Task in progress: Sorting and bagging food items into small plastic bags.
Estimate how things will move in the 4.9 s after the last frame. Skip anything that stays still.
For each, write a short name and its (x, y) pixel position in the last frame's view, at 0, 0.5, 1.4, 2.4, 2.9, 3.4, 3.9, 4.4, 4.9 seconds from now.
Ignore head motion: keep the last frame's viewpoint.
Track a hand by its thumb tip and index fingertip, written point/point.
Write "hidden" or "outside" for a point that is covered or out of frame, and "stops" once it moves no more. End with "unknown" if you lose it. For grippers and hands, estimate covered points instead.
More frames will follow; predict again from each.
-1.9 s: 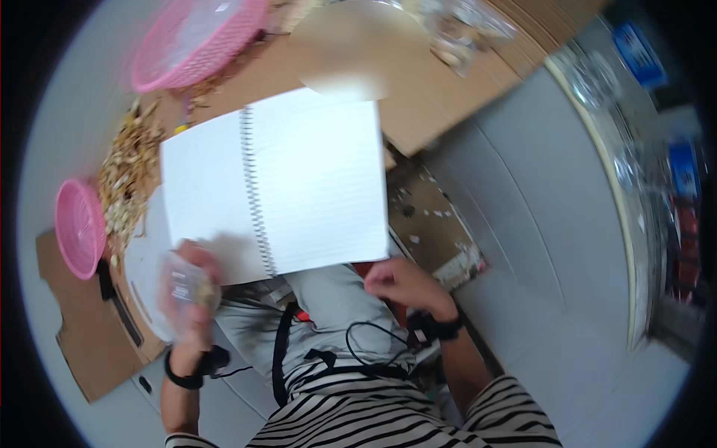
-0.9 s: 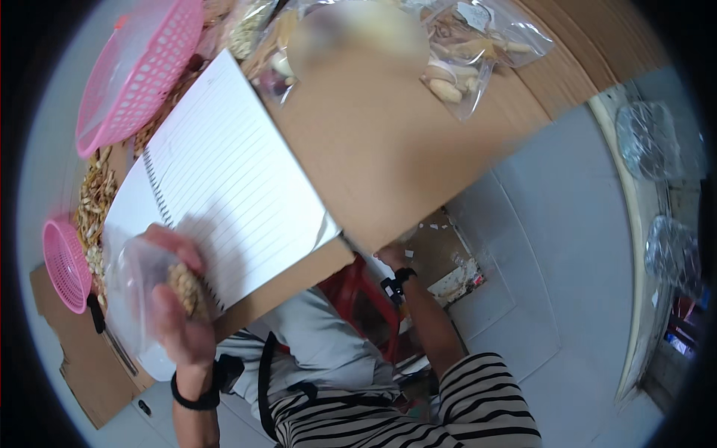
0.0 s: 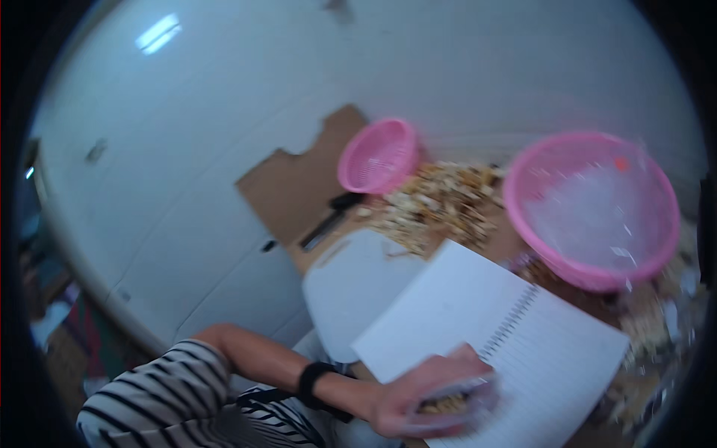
small clear plastic bag of seeds: (450, 405) (475, 417) (384, 250) (394, 195) (404, 208) (407, 211) (405, 209) (402, 196) (402, 198)
black pen: hidden hidden (560, 414) (436, 292) stops
left hand: (449, 430)/(474, 403) (466, 444)/(507, 399) (361, 262)/(400, 270) (389, 201)/(400, 198) (401, 218)/(403, 206) (405, 219)/(405, 207) (403, 214)/(404, 204) (399, 202)/(402, 198) (398, 205)/(401, 200)
right hand: (402, 328)/(413, 325) (435, 390)/(444, 387) outside (451, 229)/(456, 229) (448, 239)/(458, 235) (391, 190)/(399, 192) (392, 185)/(395, 182) (427, 249)/(435, 248) (425, 248)/(436, 245)

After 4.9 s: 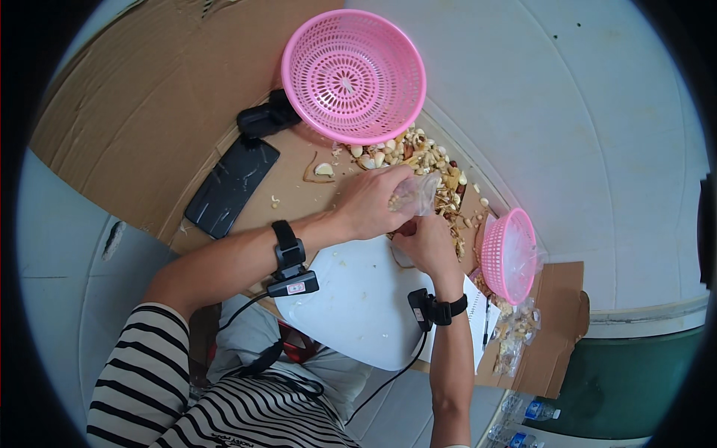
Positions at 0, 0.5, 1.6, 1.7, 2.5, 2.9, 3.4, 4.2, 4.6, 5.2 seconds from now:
small clear plastic bag of seeds: (416, 195) (416, 200) (411, 187) (412, 188) (417, 201) (414, 207) (412, 208) (410, 175) (410, 190) (409, 190)
right hand: (400, 236)/(403, 229) (420, 234)/(424, 228) (411, 238)/(413, 237) (406, 241)/(410, 239) (449, 223)/(449, 219) (435, 203)/(436, 201) (432, 206)/(431, 203) (418, 264)/(421, 263) (409, 247)/(411, 244) (427, 246)/(425, 237)

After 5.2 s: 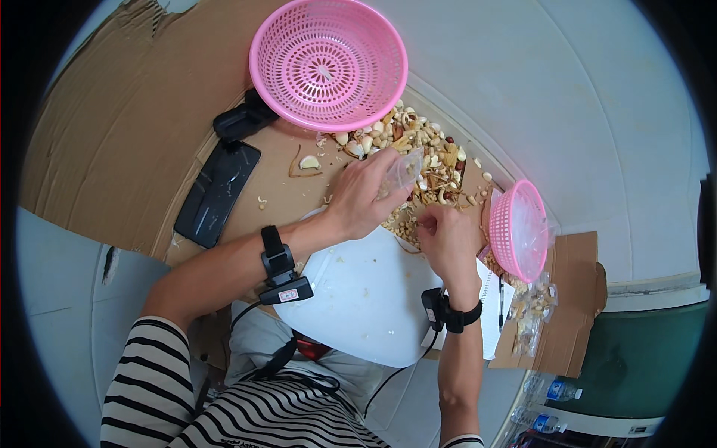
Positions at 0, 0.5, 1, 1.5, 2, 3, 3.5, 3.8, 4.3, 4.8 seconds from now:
small clear plastic bag of seeds: (401, 174) (401, 174) (400, 175) (409, 191) (409, 198) (409, 199) (405, 185) (396, 160) (401, 168) (404, 178)
left hand: (409, 188)/(396, 171) (409, 189)/(396, 171) (408, 189)/(396, 171) (407, 204)/(399, 183) (408, 216)/(401, 189) (401, 211)/(399, 181) (400, 199)/(398, 166) (390, 169)/(380, 146) (394, 175)/(387, 153) (397, 183)/(395, 161)
right hand: (430, 230)/(427, 220) (415, 234)/(407, 223) (413, 228)/(408, 224) (452, 207)/(453, 200) (429, 190)/(432, 184) (402, 223)/(402, 211) (407, 206)/(403, 178) (445, 188)/(464, 153) (400, 224)/(398, 221) (396, 222)/(401, 216)

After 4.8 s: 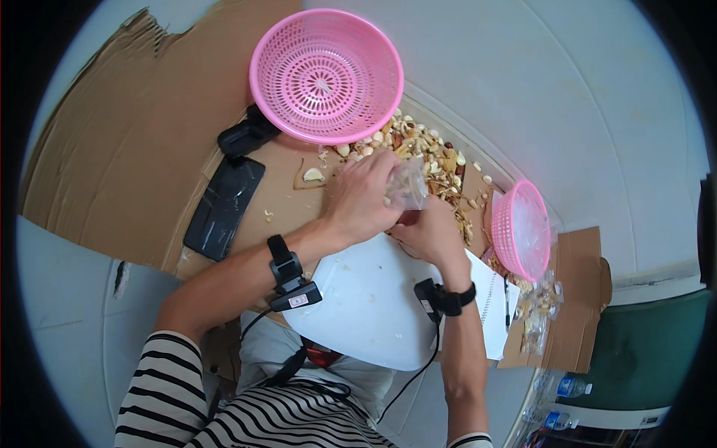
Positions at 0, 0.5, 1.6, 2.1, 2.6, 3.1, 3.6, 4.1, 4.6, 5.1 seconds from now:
small clear plastic bag of seeds: (406, 186) (415, 202) (412, 196) (410, 195) (413, 206) (414, 201) (410, 193) (407, 184) stops
left hand: (399, 191)/(396, 170) (406, 209)/(405, 186) (400, 203)/(400, 180) (402, 206)/(401, 182) (405, 214)/(407, 191) (402, 210)/(402, 187) (400, 204)/(401, 181) (399, 198)/(395, 174) (398, 189)/(386, 169) (400, 190)/(388, 171)
right hand: (399, 229)/(405, 222) (443, 197)/(449, 194) (418, 242)/(419, 237) (418, 241)/(421, 236) (433, 205)/(432, 203) (445, 255)/(446, 250) (432, 250)/(436, 246) (428, 249)/(431, 247) (425, 250)/(429, 248) (418, 246)/(413, 242)

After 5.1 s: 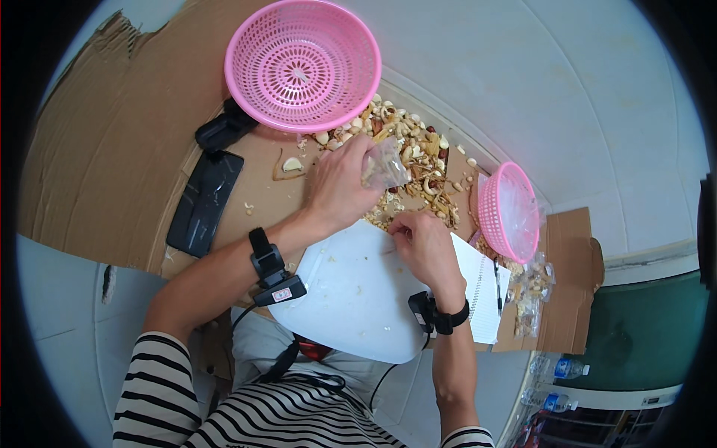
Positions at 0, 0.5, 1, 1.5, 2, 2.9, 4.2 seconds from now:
small clear plastic bag of seeds: (385, 166) (385, 166) (386, 163) (383, 160) (329, 177) (293, 182) (256, 211)
white plastic cutting board: (353, 288) (353, 288) (353, 288) (354, 286) (353, 293) (358, 281) (357, 259)
left hand: (381, 176)/(368, 157) (377, 180)/(370, 158) (384, 175)/(367, 156) (381, 172)/(368, 155) (344, 185)/(336, 174) (310, 203)/(302, 185) (281, 224)/(266, 207)
right hand: (403, 231)/(398, 228) (399, 231)/(391, 231) (410, 227)/(398, 225) (375, 358)/(384, 333) (366, 362)/(366, 356) (370, 341)/(371, 335) (381, 311)/(377, 301)

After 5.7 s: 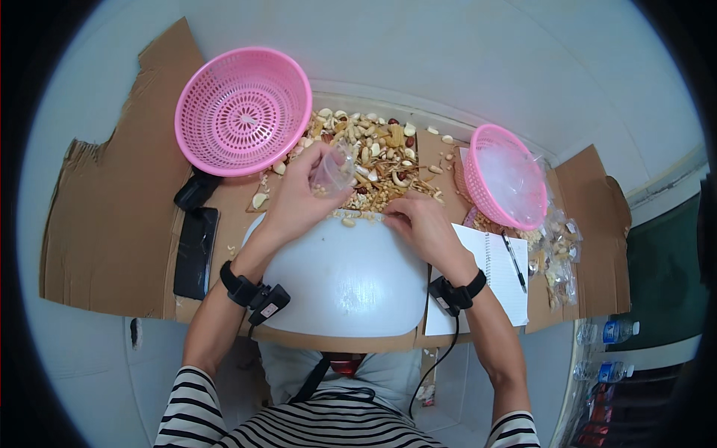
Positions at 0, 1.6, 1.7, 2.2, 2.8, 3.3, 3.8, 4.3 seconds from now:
small clear plastic bag of seeds: (333, 171) (350, 194) (352, 194) (346, 192) (338, 182) (319, 188) stops
left hand: (349, 189)/(339, 167) (355, 202)/(343, 182) (356, 202)/(344, 183) (352, 201)/(344, 179) (347, 198)/(337, 179) (333, 200)/(326, 178) (332, 200)/(324, 182) (333, 200)/(323, 174)
right hand: (393, 222)/(391, 211) (373, 171)/(369, 167) (363, 170)/(360, 166) (352, 184)/(351, 179) (389, 214)/(387, 209) (366, 215)/(363, 214) (372, 216)/(369, 213) (372, 216)/(369, 214)

